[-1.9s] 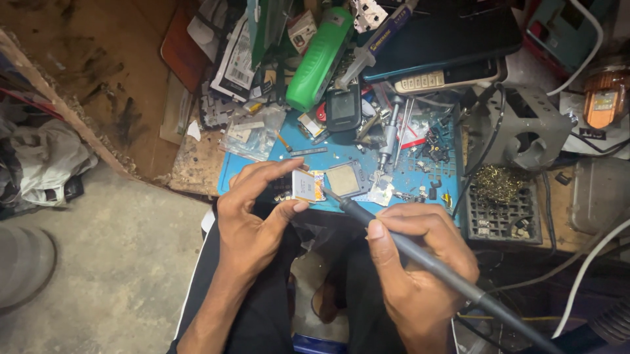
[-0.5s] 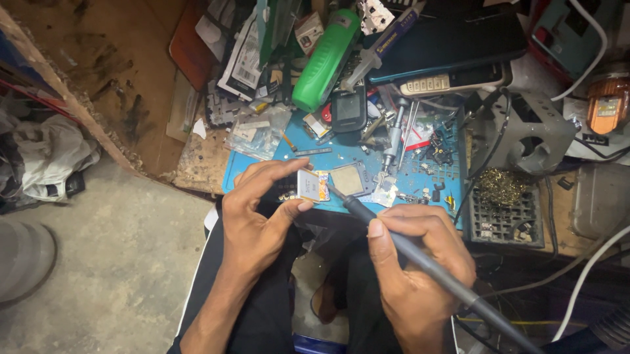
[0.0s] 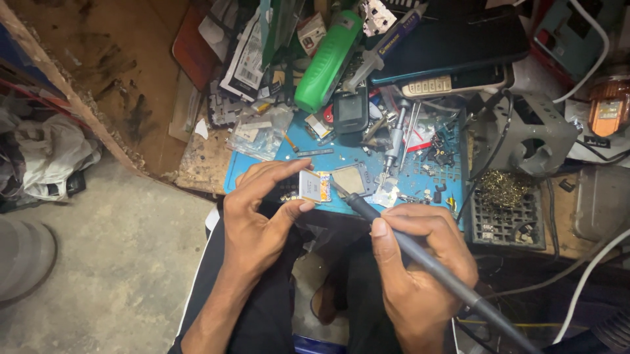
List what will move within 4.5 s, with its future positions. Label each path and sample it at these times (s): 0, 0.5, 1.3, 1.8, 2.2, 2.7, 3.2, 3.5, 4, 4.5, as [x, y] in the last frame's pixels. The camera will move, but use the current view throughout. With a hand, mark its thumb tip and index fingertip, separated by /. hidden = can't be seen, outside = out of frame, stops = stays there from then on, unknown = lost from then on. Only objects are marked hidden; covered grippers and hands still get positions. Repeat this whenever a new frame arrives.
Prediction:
right hand: [376, 222]/[388, 222] [375, 224]/[387, 224] [380, 231]/[391, 234] [381, 232]/[392, 235] [381, 233]/[392, 236] [384, 233]/[396, 236] [379, 232]/[391, 235] [378, 227]/[390, 230] stops

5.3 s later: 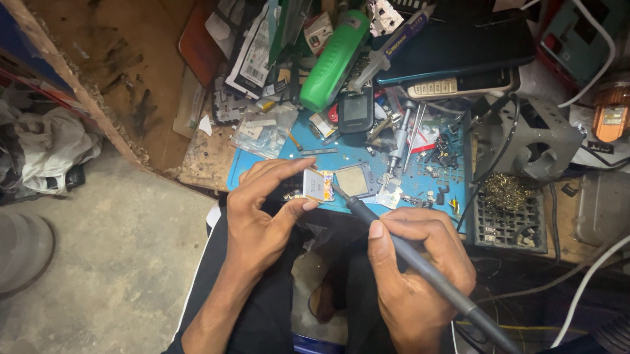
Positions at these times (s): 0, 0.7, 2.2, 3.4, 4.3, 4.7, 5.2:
dark gray soldering iron: [430, 273] [434, 274] [435, 273] [458, 274] [618, 273] [599, 255] [602, 249]
right hand: [376, 224]/[388, 227] [376, 223]/[387, 226] [376, 224]/[391, 227] [405, 224]/[418, 224] [583, 237]/[596, 228] [552, 196]/[583, 194] [556, 191]/[590, 194]

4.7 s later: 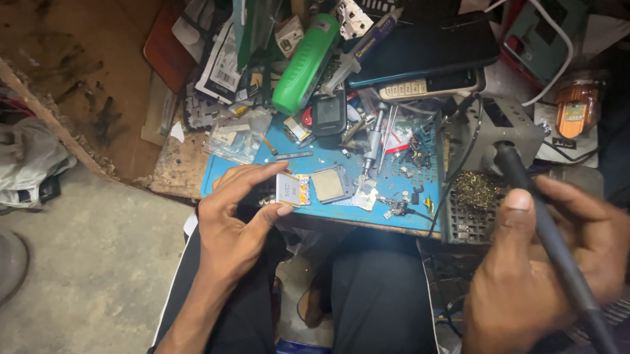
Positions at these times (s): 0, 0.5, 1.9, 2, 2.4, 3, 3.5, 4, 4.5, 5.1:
dark gray soldering iron: [558, 251] [560, 245] [533, 227] stops
left hand: [294, 206]/[282, 164] [294, 207]/[282, 164] [293, 210]/[280, 166] [293, 211]/[279, 167] [292, 211]/[279, 167] [294, 210]/[277, 161] [293, 211]/[272, 155] [296, 213]/[271, 154] [293, 210]/[267, 148] [296, 213]/[269, 148]
right hand: [515, 195]/[544, 192] [519, 190]/[550, 192] [357, 220]/[359, 193] [350, 208]/[354, 174] [344, 211]/[349, 182] [332, 213]/[329, 185] [337, 207]/[318, 184] [323, 208]/[322, 178] [287, 215]/[286, 173] [320, 211]/[317, 174]

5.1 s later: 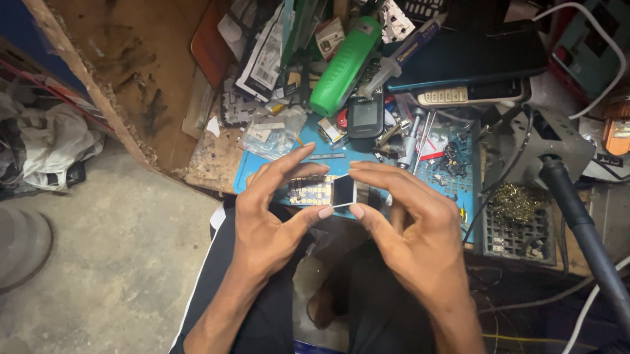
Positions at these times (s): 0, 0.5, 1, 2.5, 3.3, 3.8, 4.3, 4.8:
left hand: [331, 212]/[310, 145] [333, 216]/[314, 146] [344, 222]/[322, 144] [351, 214]/[338, 137] stops
right hand: [357, 211]/[357, 174] [371, 212]/[373, 175] [369, 216]/[376, 168] [376, 213]/[379, 163] [380, 211]/[376, 163] [383, 208]/[375, 167] [372, 211]/[375, 165] [377, 209]/[371, 168]

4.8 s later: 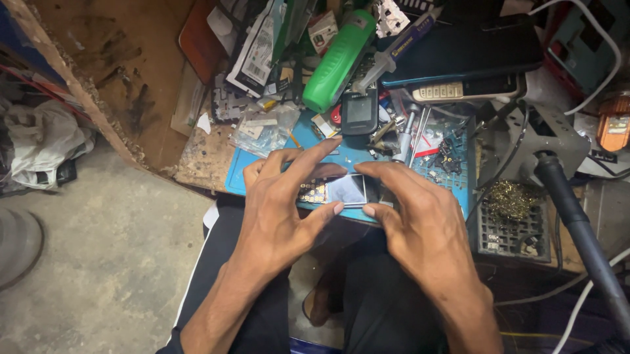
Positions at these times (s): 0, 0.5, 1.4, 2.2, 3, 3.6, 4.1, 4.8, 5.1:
left hand: [341, 208]/[332, 137] [339, 211]/[334, 138] [305, 210]/[287, 142] [342, 206]/[336, 126] [348, 211]/[337, 128] [345, 211]/[335, 135] [344, 212]/[328, 139] [327, 217]/[311, 140] [318, 219]/[308, 143]
right hand: [370, 206]/[363, 165] [363, 212]/[360, 163] [347, 210]/[354, 167] [359, 210]/[362, 165] [370, 209]/[367, 159] [369, 209]/[360, 163] [361, 200]/[366, 156] [357, 195]/[369, 152] [357, 189]/[372, 147]

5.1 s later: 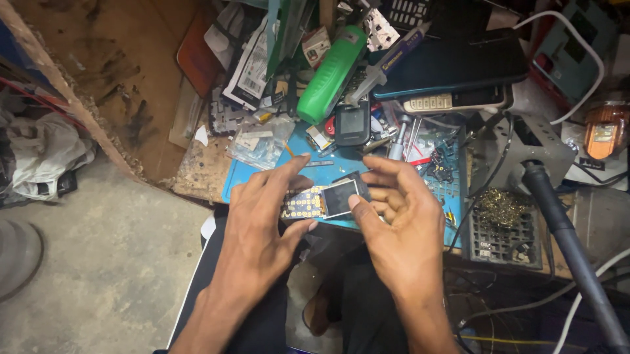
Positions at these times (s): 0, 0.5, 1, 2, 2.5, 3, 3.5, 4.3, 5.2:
keypad phone circuit board with screen: [324, 202] [322, 200] [332, 205] [350, 226] [350, 243] stops
left hand: [314, 228]/[303, 155] [313, 224]/[300, 158] [333, 240]/[310, 170] [336, 234]/[342, 210] [338, 228]/[352, 218] [325, 219]/[351, 222] [328, 217]/[357, 225] [348, 230]/[359, 214] [346, 231]/[356, 212]
right hand: [351, 199]/[366, 159] [348, 201]/[365, 156] [362, 190]/[375, 153] [373, 195]/[370, 176] [365, 205]/[359, 188] [374, 201]/[366, 185] [370, 213]/[369, 188] [380, 204]/[374, 189] [379, 207]/[375, 187]

